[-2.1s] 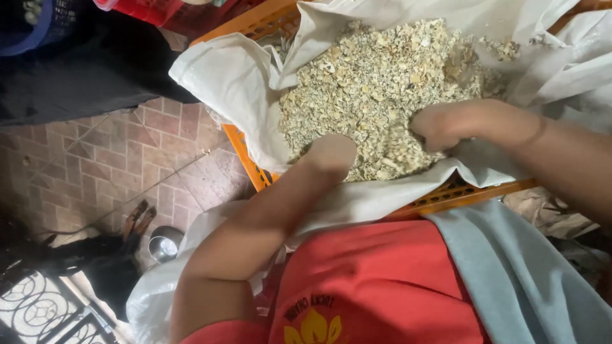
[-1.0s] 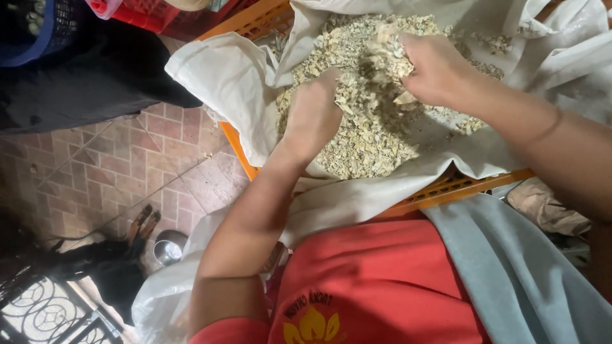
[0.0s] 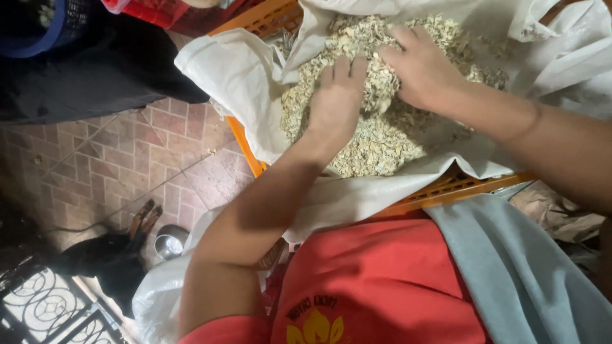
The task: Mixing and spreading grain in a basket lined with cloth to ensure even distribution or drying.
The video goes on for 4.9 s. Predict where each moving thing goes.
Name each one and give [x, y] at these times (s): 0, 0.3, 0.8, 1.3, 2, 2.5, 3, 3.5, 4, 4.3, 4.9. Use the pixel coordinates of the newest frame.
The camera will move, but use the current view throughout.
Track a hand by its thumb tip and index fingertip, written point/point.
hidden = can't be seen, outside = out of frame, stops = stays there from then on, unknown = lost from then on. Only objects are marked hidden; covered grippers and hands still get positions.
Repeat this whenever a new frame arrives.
left hand: [335, 89]/[356, 58] [327, 102]/[350, 67] [374, 81]/[338, 112] [343, 125]/[371, 70] [332, 86]/[350, 76] [364, 87]/[353, 87] [351, 80]/[356, 72] [349, 78]/[357, 71] [331, 84]/[347, 81] [368, 80]/[345, 77] [346, 73]/[351, 86]
right hand: [418, 70]/[393, 66] [428, 82]/[388, 55] [397, 75]/[416, 72] [430, 93]/[357, 64] [410, 69]/[390, 37] [385, 46]/[395, 63] [393, 52]/[386, 38] [400, 43]/[392, 43] [400, 61]/[391, 51] [396, 39]/[400, 43] [387, 41]/[397, 44]

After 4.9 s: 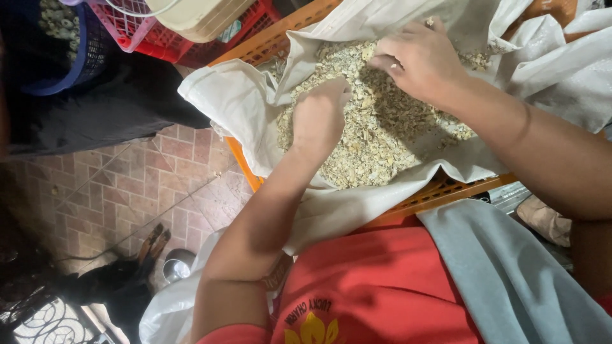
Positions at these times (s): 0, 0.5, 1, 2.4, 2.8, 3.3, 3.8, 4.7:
left hand: [336, 93]/[341, 105] [352, 103]/[352, 87] [356, 109]/[352, 77] [315, 112]/[331, 112] [338, 108]/[336, 104] [338, 107]/[334, 102] [342, 109]/[336, 97] [347, 111]/[347, 107]
right hand: [370, 62]/[380, 65] [370, 71]/[376, 56] [382, 77]/[375, 65] [384, 95]/[382, 82] [392, 99]/[381, 80] [388, 93]/[379, 79] [381, 93]/[374, 76] [406, 86]/[374, 71]

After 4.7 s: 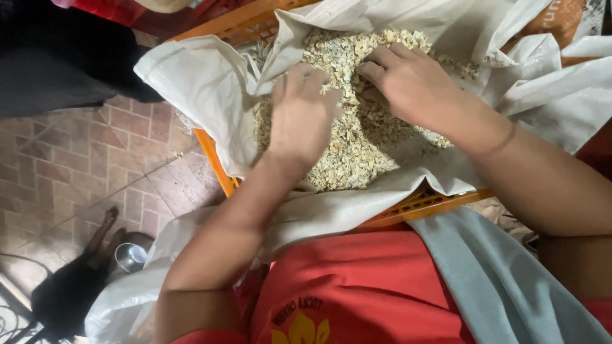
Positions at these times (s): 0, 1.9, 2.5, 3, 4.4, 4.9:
pile of pale grain flakes: [356, 111] [342, 116] [347, 114] [361, 113] [347, 118] [358, 120]
gray-blue towel: [497, 282] hidden [493, 302] [499, 308] [536, 327] [510, 271]
left hand: [333, 109]/[333, 105] outside [384, 237]/[469, 204] [313, 91]/[329, 84] outside/[510, 299] [318, 90]/[333, 95]
right hand: [395, 86]/[363, 67] [359, 96]/[377, 80] [356, 87]/[361, 73] [360, 79]/[363, 65] [359, 90]/[357, 73] [375, 74]/[353, 70]

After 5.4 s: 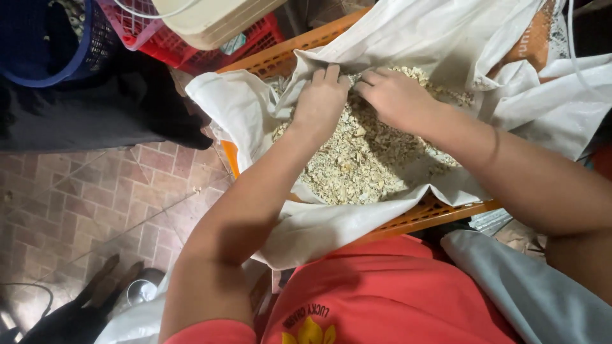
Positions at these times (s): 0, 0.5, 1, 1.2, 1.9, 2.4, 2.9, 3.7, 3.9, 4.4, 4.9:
left hand: [326, 98]/[338, 88] [349, 100]/[328, 106] [328, 114]/[347, 94] [344, 116]/[345, 110] [344, 99]/[349, 97] [350, 106]/[350, 110] [346, 123]/[351, 119] [346, 133]/[350, 114] [346, 119]/[350, 115] [348, 110]/[348, 106] [349, 108]/[350, 112]
right hand: [384, 98]/[359, 88] [370, 79]/[397, 89] [382, 96]/[357, 82] [382, 104]/[363, 94] [369, 95]/[359, 85] [389, 93]/[374, 88] [368, 110]/[360, 103] [368, 109]/[361, 101] [372, 106]/[367, 101] [366, 101]/[369, 95] [379, 100]/[372, 96]

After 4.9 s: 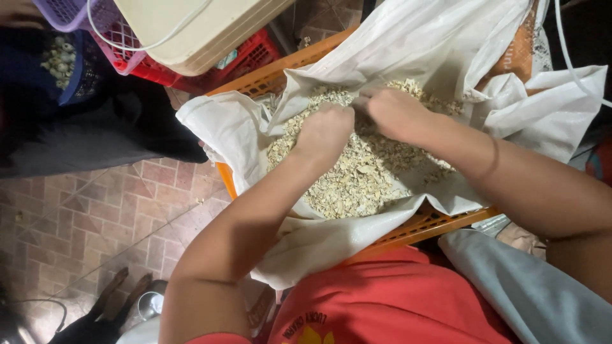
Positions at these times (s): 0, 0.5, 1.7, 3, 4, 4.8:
left hand: [341, 121]/[342, 126] [353, 172]/[349, 123] [350, 109]/[327, 111] [337, 128]/[331, 114] [331, 139]/[332, 129] [328, 137]/[333, 128]
right hand: [371, 112]/[364, 108] [361, 173]/[343, 114] [363, 111]/[375, 97] [365, 103]/[362, 99] [365, 120]/[359, 117] [356, 121]/[355, 114]

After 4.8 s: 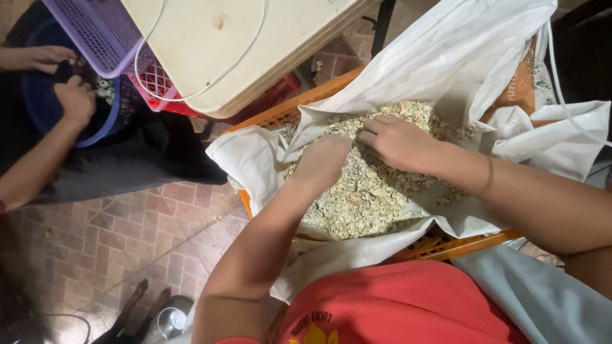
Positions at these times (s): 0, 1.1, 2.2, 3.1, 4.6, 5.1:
left hand: [341, 162]/[346, 153] [341, 157]/[342, 151] [363, 152]/[347, 149] [353, 159]/[344, 150] [348, 157]/[349, 149] [341, 151]/[348, 156]
right hand: [367, 147]/[366, 141] [377, 142]/[368, 140] [376, 146]/[372, 143] [383, 142]/[379, 141] [374, 160]/[360, 148] [387, 154]/[373, 144]

